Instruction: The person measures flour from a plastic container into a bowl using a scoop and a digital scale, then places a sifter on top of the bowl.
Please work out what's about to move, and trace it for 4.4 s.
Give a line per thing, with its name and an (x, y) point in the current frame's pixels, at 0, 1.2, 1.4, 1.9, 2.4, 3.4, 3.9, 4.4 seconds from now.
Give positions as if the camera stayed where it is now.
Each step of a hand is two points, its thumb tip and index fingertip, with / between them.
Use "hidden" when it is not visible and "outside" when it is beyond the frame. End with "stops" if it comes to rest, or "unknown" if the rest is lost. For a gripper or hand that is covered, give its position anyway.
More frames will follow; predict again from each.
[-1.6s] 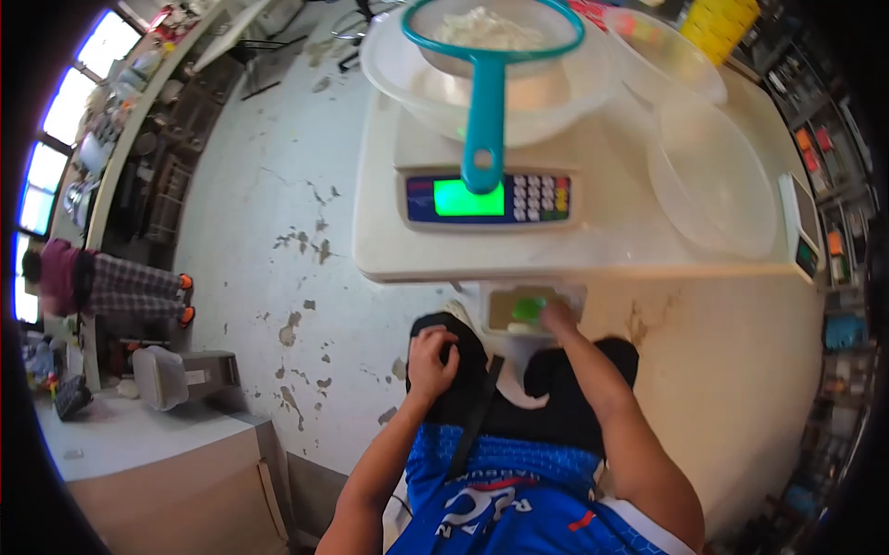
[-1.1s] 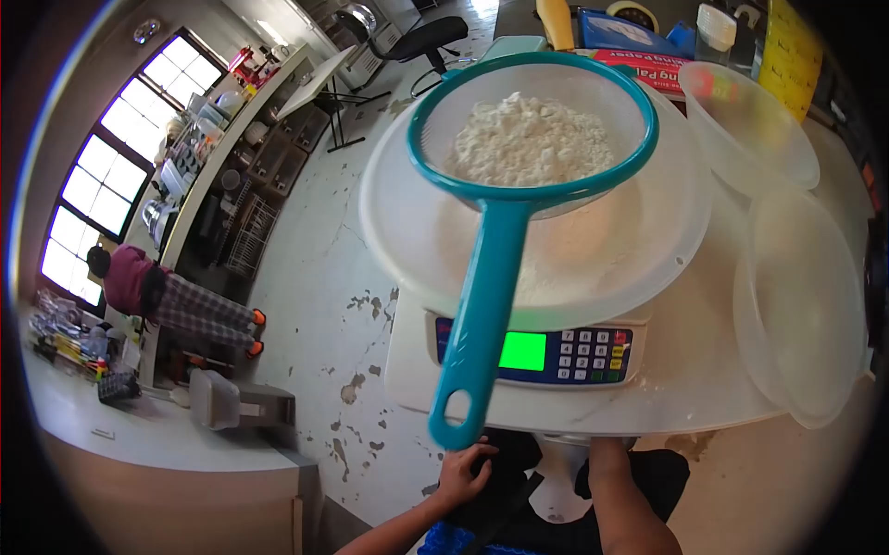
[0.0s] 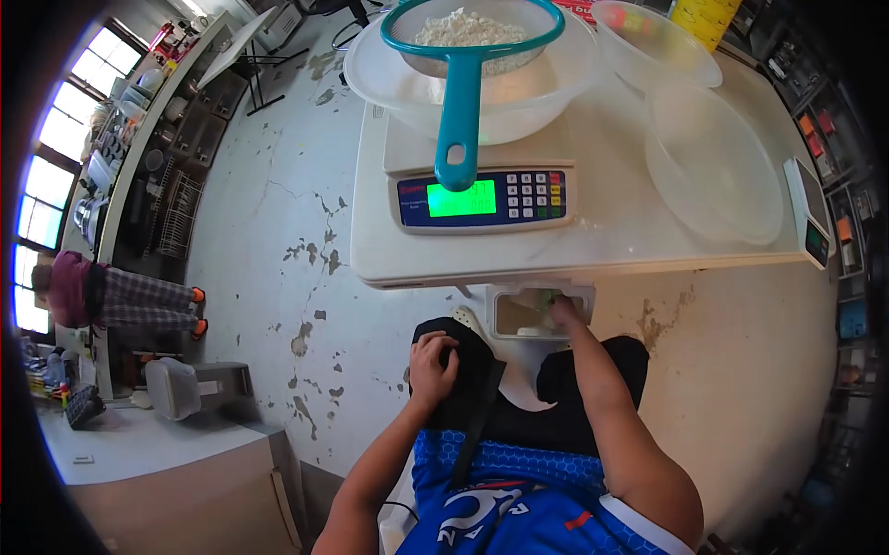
green plastic scoop: (546, 300) (578, 322) (596, 325) (696, 207) outside outside outside outside
right hand: (547, 302)/(551, 302) (603, 327)/(610, 338) (626, 328)/(637, 345) (739, 219)/(756, 244) outside outside outside (686, 19)/(708, 56)

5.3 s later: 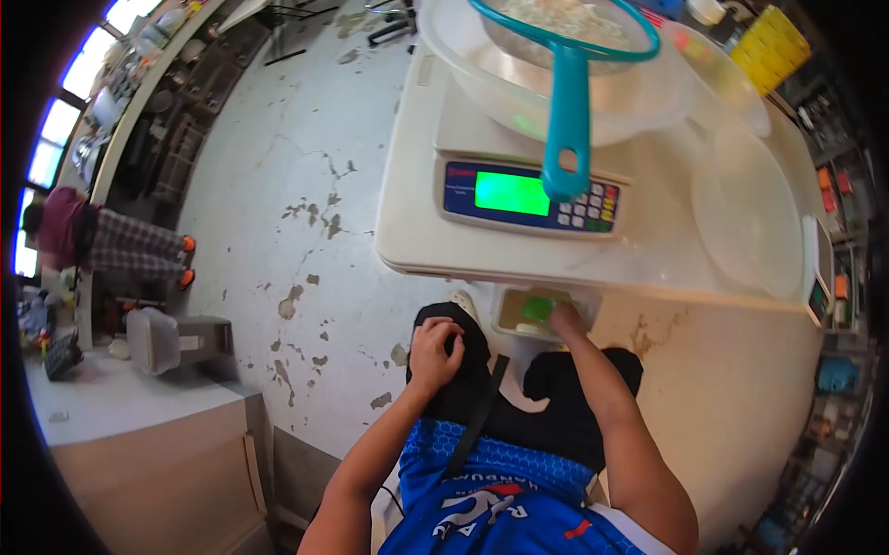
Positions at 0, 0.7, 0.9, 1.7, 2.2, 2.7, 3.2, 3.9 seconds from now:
green plastic scoop: (538, 308) (535, 305) (534, 304) (552, 311) (594, 337) (757, 215) outside outside
right hand: (549, 309)/(556, 311) (532, 296)/(534, 291) (540, 296)/(542, 292) (571, 318)/(574, 327) (625, 341)/(633, 358) (799, 248)/(810, 278) outside outside

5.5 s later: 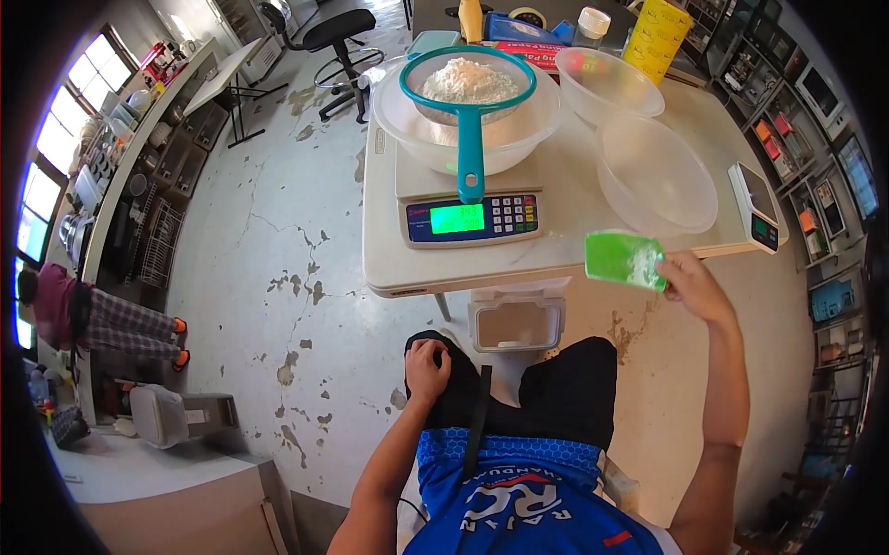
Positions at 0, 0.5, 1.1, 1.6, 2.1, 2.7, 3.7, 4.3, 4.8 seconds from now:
green plastic scoop: (625, 259) (529, 49) (479, 57) (523, 51) (520, 58) (507, 38) (517, 46) (635, 191) (540, 324)
right hand: (656, 264)/(661, 284) (568, 35)/(593, 46) (520, 52)/(541, 61) (566, 56)/(591, 64) (568, 61)/(587, 74) (542, 31)/(571, 44) (560, 41)/(580, 58) (674, 194)/(682, 211) (564, 326)/(571, 338)

